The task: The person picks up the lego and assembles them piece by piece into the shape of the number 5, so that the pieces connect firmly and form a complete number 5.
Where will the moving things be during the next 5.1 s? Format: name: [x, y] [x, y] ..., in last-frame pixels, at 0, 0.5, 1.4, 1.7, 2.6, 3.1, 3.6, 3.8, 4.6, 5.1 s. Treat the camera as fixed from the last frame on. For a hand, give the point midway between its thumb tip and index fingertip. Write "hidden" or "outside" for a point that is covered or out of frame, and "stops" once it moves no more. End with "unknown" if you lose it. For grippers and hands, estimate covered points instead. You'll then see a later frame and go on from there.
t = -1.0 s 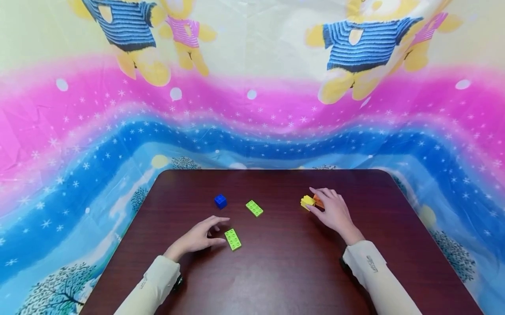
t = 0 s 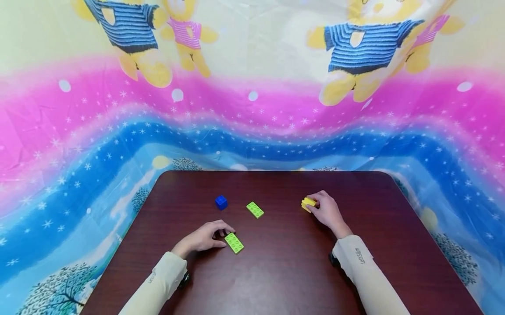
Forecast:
lime green flat lego plate: [234, 242] [236, 243] [245, 240] [256, 239] [270, 247] stops
yellow square lego brick: [308, 204] [308, 204] [308, 204] [308, 204] [308, 204] [308, 204] [308, 205] [308, 204] [301, 206] [291, 210]
left hand: [233, 240] [232, 242] [240, 240] [250, 240] [264, 249] stops
right hand: [310, 202] [310, 202] [310, 202] [310, 202] [310, 202] [310, 202] [310, 203] [311, 203] [303, 204] [295, 209]

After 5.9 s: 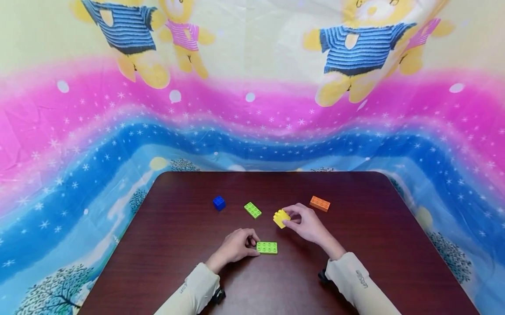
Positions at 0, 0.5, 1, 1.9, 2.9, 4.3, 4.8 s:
yellow square lego brick: [281, 219] [277, 229] [274, 233] [273, 237] stops
right hand: [286, 218] [280, 229] [275, 231] [273, 241] [273, 246] [274, 247] [272, 243]

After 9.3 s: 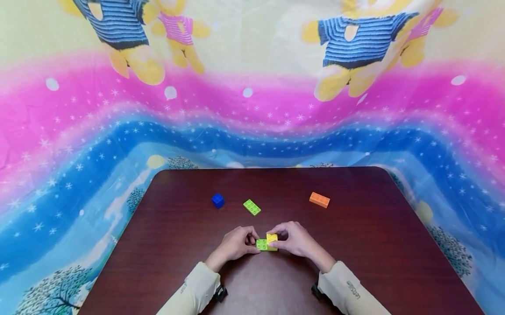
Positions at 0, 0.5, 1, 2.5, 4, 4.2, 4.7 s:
right hand: [271, 241] [270, 241] [270, 241] [272, 239] [324, 196] stops

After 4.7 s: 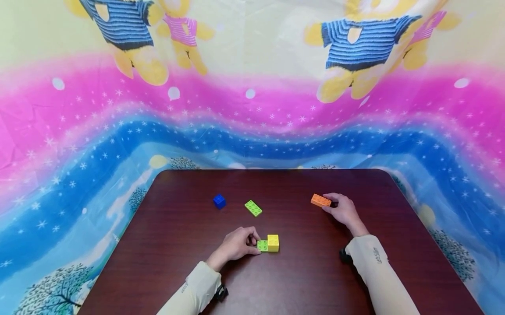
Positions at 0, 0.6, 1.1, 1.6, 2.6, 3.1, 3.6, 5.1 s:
orange rectangular lego brick: [320, 201] [320, 202] [313, 203] [299, 205] [273, 225] [268, 233] [268, 236] [268, 237]
right hand: [327, 201] [326, 203] [320, 203] [307, 207] [279, 227] [274, 235] [273, 239] [274, 240]

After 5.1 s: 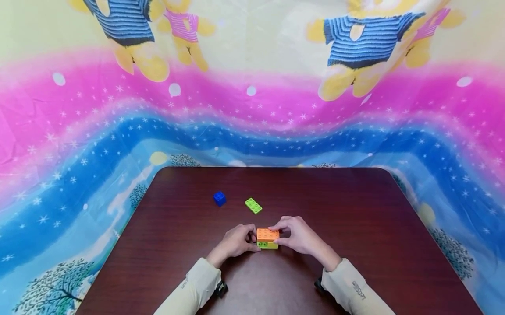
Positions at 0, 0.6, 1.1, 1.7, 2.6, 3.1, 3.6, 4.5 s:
left hand: [260, 246] [260, 246] [260, 247] [260, 246] [260, 247] [260, 246] [252, 226] [219, 196]

